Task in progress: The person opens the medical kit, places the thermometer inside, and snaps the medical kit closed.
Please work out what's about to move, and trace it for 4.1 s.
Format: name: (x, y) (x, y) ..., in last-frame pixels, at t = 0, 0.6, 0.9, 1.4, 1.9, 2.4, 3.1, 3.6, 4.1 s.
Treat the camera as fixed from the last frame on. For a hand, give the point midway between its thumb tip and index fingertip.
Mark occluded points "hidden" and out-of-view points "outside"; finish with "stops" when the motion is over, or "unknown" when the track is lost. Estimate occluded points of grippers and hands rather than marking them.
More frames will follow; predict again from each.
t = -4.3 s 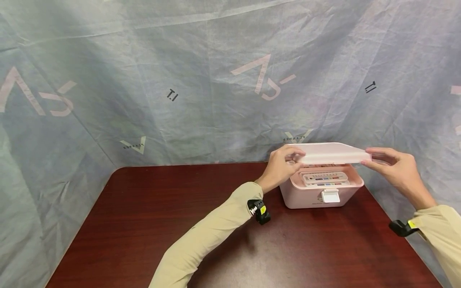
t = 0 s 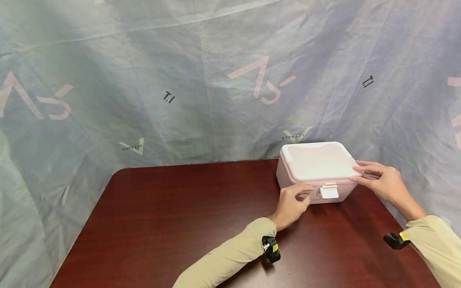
left hand: (313, 193) (321, 195) (322, 196) (327, 191) (329, 187) (330, 186) (328, 188) stops

